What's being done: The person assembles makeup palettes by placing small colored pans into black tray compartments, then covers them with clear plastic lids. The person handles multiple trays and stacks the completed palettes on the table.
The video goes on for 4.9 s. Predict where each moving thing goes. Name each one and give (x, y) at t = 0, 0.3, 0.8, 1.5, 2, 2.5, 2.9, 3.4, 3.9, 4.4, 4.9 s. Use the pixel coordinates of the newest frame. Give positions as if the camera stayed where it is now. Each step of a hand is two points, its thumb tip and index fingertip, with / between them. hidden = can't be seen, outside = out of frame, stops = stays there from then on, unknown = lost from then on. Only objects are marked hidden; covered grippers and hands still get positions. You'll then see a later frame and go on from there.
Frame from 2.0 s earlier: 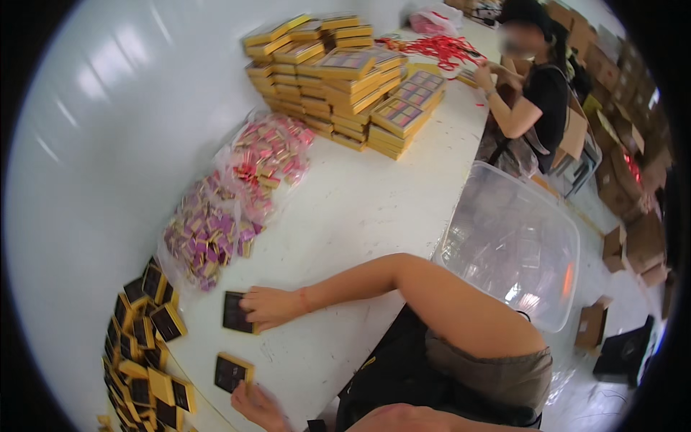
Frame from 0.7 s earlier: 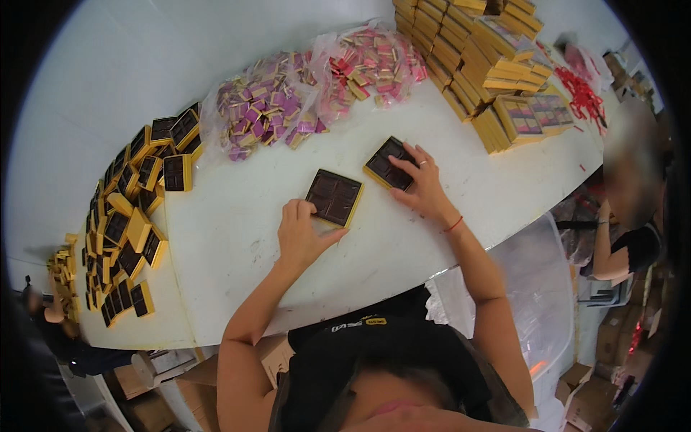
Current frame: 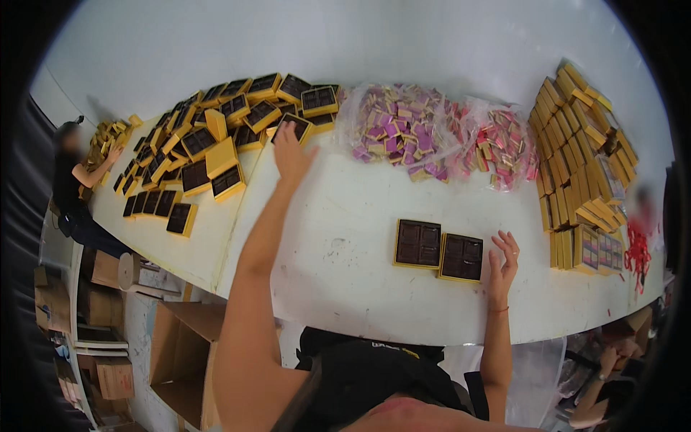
black and gold tray: (292, 130) (308, 164) (381, 247) stops
black and gold tray: (227, 183) (227, 183) (227, 183) (270, 203) (333, 230) stops
purple and gold pan: hidden hidden hidden hidden hidden hidden (351, 180) (332, 217) (328, 220) stops
purple and gold pan: hidden hidden hidden hidden hidden hidden (413, 155) (373, 197) (362, 226) (342, 241) (344, 244)
left hand: (317, 151)/(301, 131) (317, 181)/(310, 179) (357, 267)/(373, 234) (268, 222)/(269, 208) (324, 261)/(324, 221) (386, 144)/(385, 135) (349, 173)/(355, 169) (331, 213)/(332, 210) (331, 257)/(333, 216) (328, 260)/(331, 222) (389, 220)/(392, 201)
right hand: (489, 253)/(491, 240) (487, 264)/(491, 252) (463, 261)/(479, 238) (478, 255)/(485, 240) (471, 261)/(489, 238) (406, 148)/(406, 142) (409, 161)/(414, 150) (389, 186)/(383, 184) (372, 233)/(372, 212) (356, 247)/(352, 237) (478, 166)/(475, 160)

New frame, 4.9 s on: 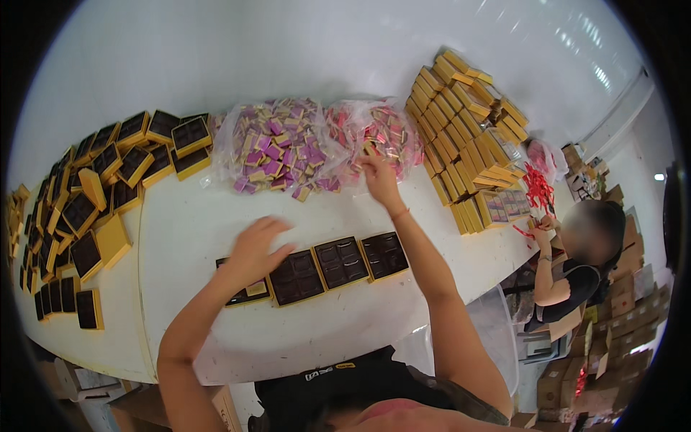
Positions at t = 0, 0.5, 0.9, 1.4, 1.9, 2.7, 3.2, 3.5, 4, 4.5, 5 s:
pink and gold pan: hidden hidden (356, 183) (209, 285) (233, 294) (240, 297) stops
pink and gold pan: hidden hidden hidden (247, 255) (246, 268) (254, 270) stops
purple and gold pan: hidden hidden hidden hidden hidden hidden (280, 164) (289, 235) (288, 270) (290, 271) (289, 277)
purple and gold pan: hidden hidden hidden hidden hidden hidden (329, 200) (335, 245) (311, 277) (309, 291) (313, 293)
left hand: (293, 249)/(289, 228) (355, 171)/(350, 162) (357, 188)/(352, 177) (210, 277)/(215, 260) (235, 287)/(238, 277) (264, 190)/(261, 178) (270, 160)/(272, 153) (277, 229)/(278, 221) (284, 281)/(285, 258) (300, 310)/(293, 278) (279, 190)/(278, 183)
right hand: (364, 165)/(361, 160) (365, 171)/(378, 157) (375, 166)/(375, 164) (254, 251)/(242, 242) (257, 261)/(253, 258) (289, 168)/(279, 161) (334, 206)/(327, 189) (338, 246)/(337, 235) (314, 284)/(315, 278) (321, 295)/(320, 289) (284, 163)/(279, 151)

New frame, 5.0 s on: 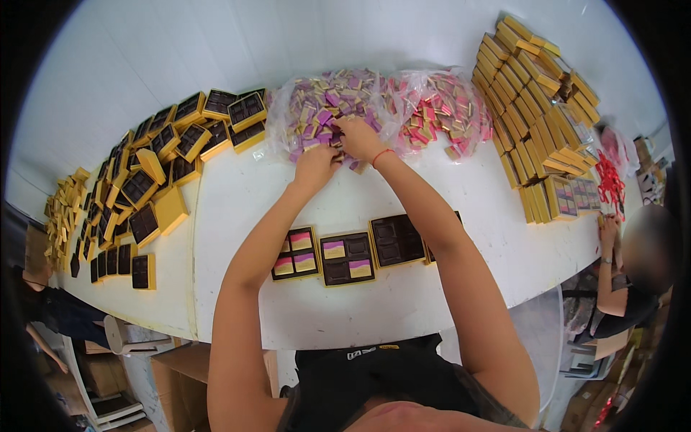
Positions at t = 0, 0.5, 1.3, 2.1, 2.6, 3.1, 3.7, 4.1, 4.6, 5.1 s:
purple and gold pan: hidden (336, 168) (384, 222) (382, 234) (387, 235) (381, 238) stops
purple and gold pan: hidden (366, 153) (423, 241) (408, 250) stops
purple and gold pan: hidden hidden (339, 176) (339, 176) (339, 176) (338, 179) (325, 199) (417, 216) (431, 219) (437, 231)
purple and gold pan: hidden hidden hidden hidden hidden (326, 142) (355, 151) (435, 256) (424, 260) (478, 253)
left hand: (336, 163)/(334, 156) (331, 164)/(335, 155) (378, 220)/(380, 207) (376, 242)/(382, 223) (385, 266)/(385, 231) (336, 184)/(334, 174) (323, 199)/(334, 180) (409, 211)/(414, 203) (424, 215)/(430, 204) (434, 251)/(436, 220)
right hand: (340, 137)/(335, 125) (378, 139)/(368, 146) (427, 242)/(423, 226) (417, 247)/(410, 243) (416, 261)/(409, 245) (334, 156)/(329, 149) (367, 164)/(356, 143) (460, 233)/(455, 221) (426, 275)/(423, 263) (483, 243)/(477, 235)

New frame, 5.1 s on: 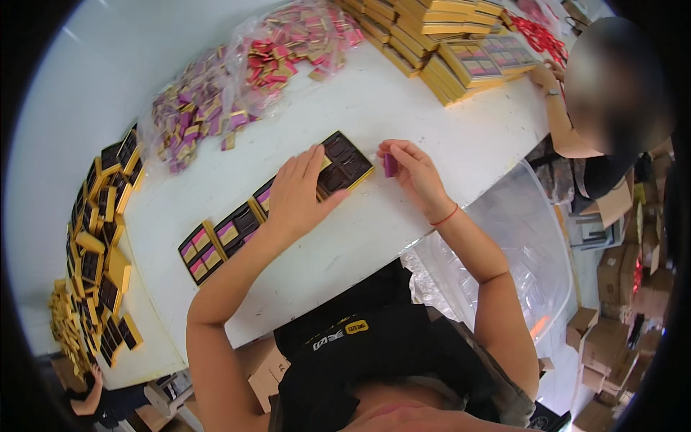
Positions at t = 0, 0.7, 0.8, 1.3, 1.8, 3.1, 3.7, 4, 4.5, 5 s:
purple and gold pan: (323, 162) (308, 167) stops
purple and gold pan: (390, 164) (355, 163) (337, 157) (336, 178) (343, 175) stops
left hand: (333, 184)/(319, 151) (354, 175)/(339, 163) (347, 175)/(333, 162) (326, 211)/(315, 172) (287, 84)/(280, 75) (230, 255)/(226, 255) (250, 271)/(230, 248) (250, 271)/(235, 250) (253, 144)/(254, 133) (270, 73)/(271, 65)
right hand: (390, 150)/(381, 144) (358, 156)/(344, 127) (350, 159)/(343, 138) (354, 192)/(339, 177) (289, 71)/(292, 65) (248, 216)/(237, 215) (250, 219)/(241, 219) (258, 219)/(242, 219) (287, 88)/(284, 85) (291, 86)/(284, 87)

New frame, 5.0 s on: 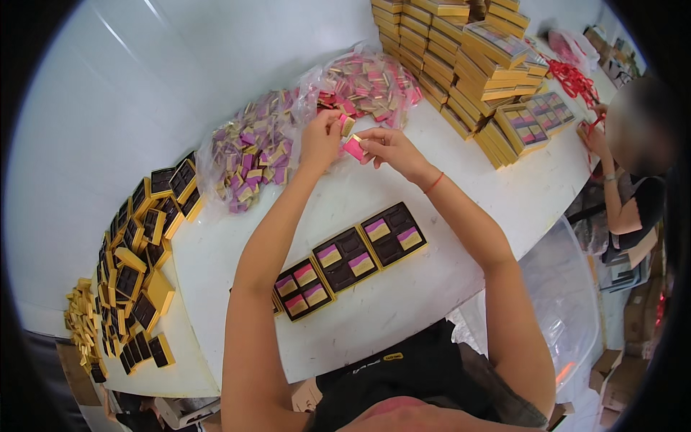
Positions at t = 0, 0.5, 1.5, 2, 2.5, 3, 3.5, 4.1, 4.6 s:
pink and gold pan: (344, 124) (306, 229) (342, 276) stops
pink and gold pan: (356, 149) (348, 205) (351, 245) (356, 252) stops
pink and gold pan: hidden hidden hidden hidden (334, 134) (379, 229) (389, 250) (389, 241) (389, 241)
pink and gold pan: hidden hidden hidden hidden (367, 116) (408, 183) (395, 218) (404, 230) (404, 230)
left hand: (339, 126)/(340, 118) (308, 230)/(301, 213) (344, 288)/(344, 265) (337, 125)/(337, 121) (329, 129)/(316, 109) (369, 225)/(376, 211) (387, 271)/(393, 247) (361, 298)/(366, 268) (306, 326)/(303, 309)
right hand: (363, 144)/(354, 143) (356, 204)/(345, 206) (359, 241)/(358, 237) (353, 110)/(350, 107) (372, 113)/(369, 115) (415, 183)/(403, 172) (402, 220)/(392, 214) (545, 256)/(551, 250) (546, 318)/(551, 336)

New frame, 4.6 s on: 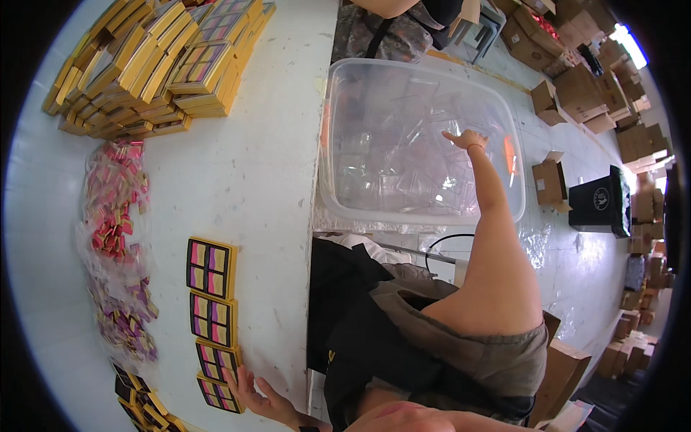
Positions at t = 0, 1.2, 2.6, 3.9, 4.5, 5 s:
black and gold tray: (220, 393) (220, 393) (220, 393) (214, 409) (192, 415) (192, 415)
clear plastic lid: hidden hidden (219, 390) (223, 403) (211, 407) (211, 407)
clear plastic lid: hidden hidden hidden (271, 314) (229, 359) (225, 355)
bunch of clear plastic lids: hidden (417, 128) (268, 271) (274, 296) (266, 283) (271, 265)
left hand: (253, 378)/(240, 370) (254, 363)/(243, 351) (252, 398)/(199, 388) (243, 387)/(207, 390) (258, 368)/(198, 357) (250, 373)/(211, 355)
right hand: (441, 136)/(464, 140) (430, 123)/(428, 122) (259, 255)/(246, 240) (265, 286)/(254, 271) (257, 266)/(248, 265) (263, 244)/(249, 222)

